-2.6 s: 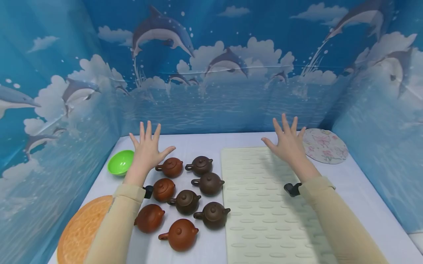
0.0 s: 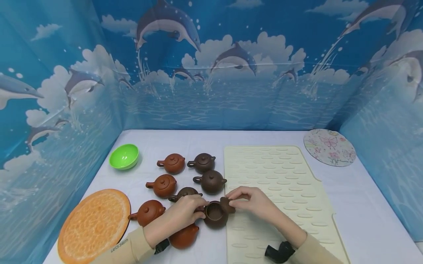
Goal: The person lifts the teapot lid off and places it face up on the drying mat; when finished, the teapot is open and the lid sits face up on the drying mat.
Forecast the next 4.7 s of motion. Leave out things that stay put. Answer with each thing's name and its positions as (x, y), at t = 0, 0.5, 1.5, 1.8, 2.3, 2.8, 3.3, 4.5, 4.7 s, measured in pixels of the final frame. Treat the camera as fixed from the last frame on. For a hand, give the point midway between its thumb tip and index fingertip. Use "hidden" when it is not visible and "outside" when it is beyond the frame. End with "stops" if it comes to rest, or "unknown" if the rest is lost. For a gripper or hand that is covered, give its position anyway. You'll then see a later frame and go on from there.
dark brown teapot lid: (227, 205) (252, 196) (248, 210) stops
dark brown teapot lid: (211, 177) (211, 177) (211, 177) (211, 177) (211, 177) (211, 177) (211, 178) (237, 175) (246, 176)
left hand: (214, 210) (214, 211) (214, 210) (214, 210) (207, 180) (207, 175) stops
right hand: (235, 201) (259, 189) (254, 204) (255, 201) (244, 180) (217, 172) (215, 177) (246, 170) (253, 171)

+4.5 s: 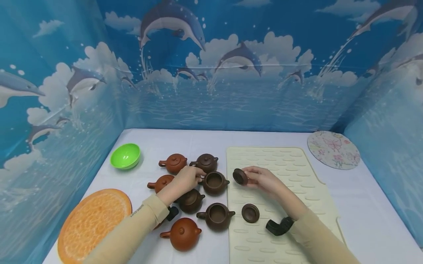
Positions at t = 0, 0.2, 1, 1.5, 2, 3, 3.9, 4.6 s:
dark brown teapot lid: (240, 177) (249, 178) (248, 188) stops
small dark brown teapot lid: (206, 158) (206, 158) (206, 158) (206, 158) (206, 158) (205, 158) (208, 155) (247, 155)
left hand: (210, 177) (209, 177) (210, 177) (210, 177) (208, 171) (205, 160) (202, 161) (202, 161)
right hand: (249, 172) (256, 173) (253, 181) (254, 184) (259, 178) (210, 159) (215, 154) (254, 151)

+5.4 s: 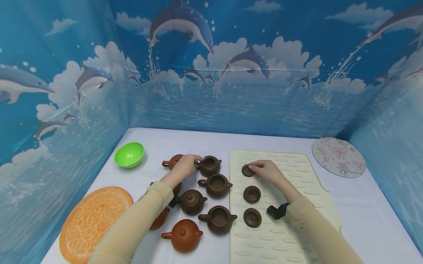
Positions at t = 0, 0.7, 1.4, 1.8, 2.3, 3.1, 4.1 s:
dark brown teapot lid: (191, 198) (191, 198) (191, 198) (191, 198) (191, 197) (252, 192) (274, 219)
left hand: (205, 162) (206, 162) (189, 196) stops
right hand: (255, 166) (256, 160) (202, 191) (196, 197) (195, 198) (260, 187) (281, 212)

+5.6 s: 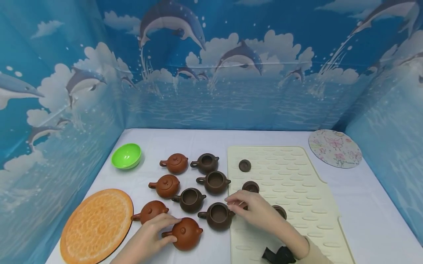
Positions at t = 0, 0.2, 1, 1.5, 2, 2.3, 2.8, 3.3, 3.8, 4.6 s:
red clay teapot lid: (184, 230) (184, 230) (184, 230) (222, 210) (276, 180) (275, 183) (271, 189) stops
left hand: (186, 230) (184, 232) (183, 231) (184, 232) (184, 232) (184, 232) (184, 232) (184, 232) (159, 212) (149, 212)
right hand: (234, 205) (212, 216) (188, 230) (230, 205) (283, 173) (282, 176) (279, 182) (276, 182) (253, 170) (156, 209)

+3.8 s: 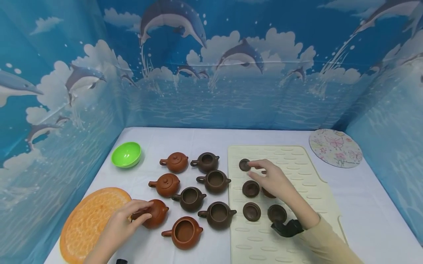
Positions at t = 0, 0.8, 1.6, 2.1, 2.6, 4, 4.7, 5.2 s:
red clay teapot lid: (153, 209) (152, 208) (150, 211) (166, 201) (252, 156) (265, 166) stops
left hand: (159, 210) (149, 211) (147, 214) (148, 213) (148, 213) (149, 208) (160, 174) (165, 181)
right hand: (254, 169) (156, 208) (157, 215) (176, 199) (261, 153) (275, 159) (218, 156) (167, 185)

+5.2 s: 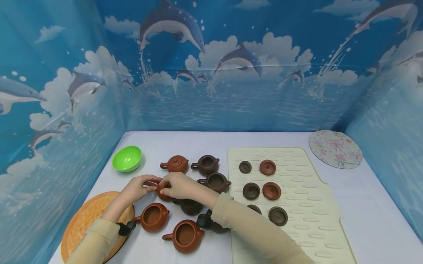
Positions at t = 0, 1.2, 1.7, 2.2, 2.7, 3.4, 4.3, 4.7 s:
small red clay teapot lid: (165, 185) (165, 182) (224, 163) (287, 168) (289, 174) stops
left hand: (165, 184) (164, 187) (165, 186) (164, 185) (164, 185) (165, 184) (171, 159) (175, 164)
right hand: (167, 188) (172, 181) (233, 162) (296, 163) (298, 169) (300, 168) (201, 156) (181, 160)

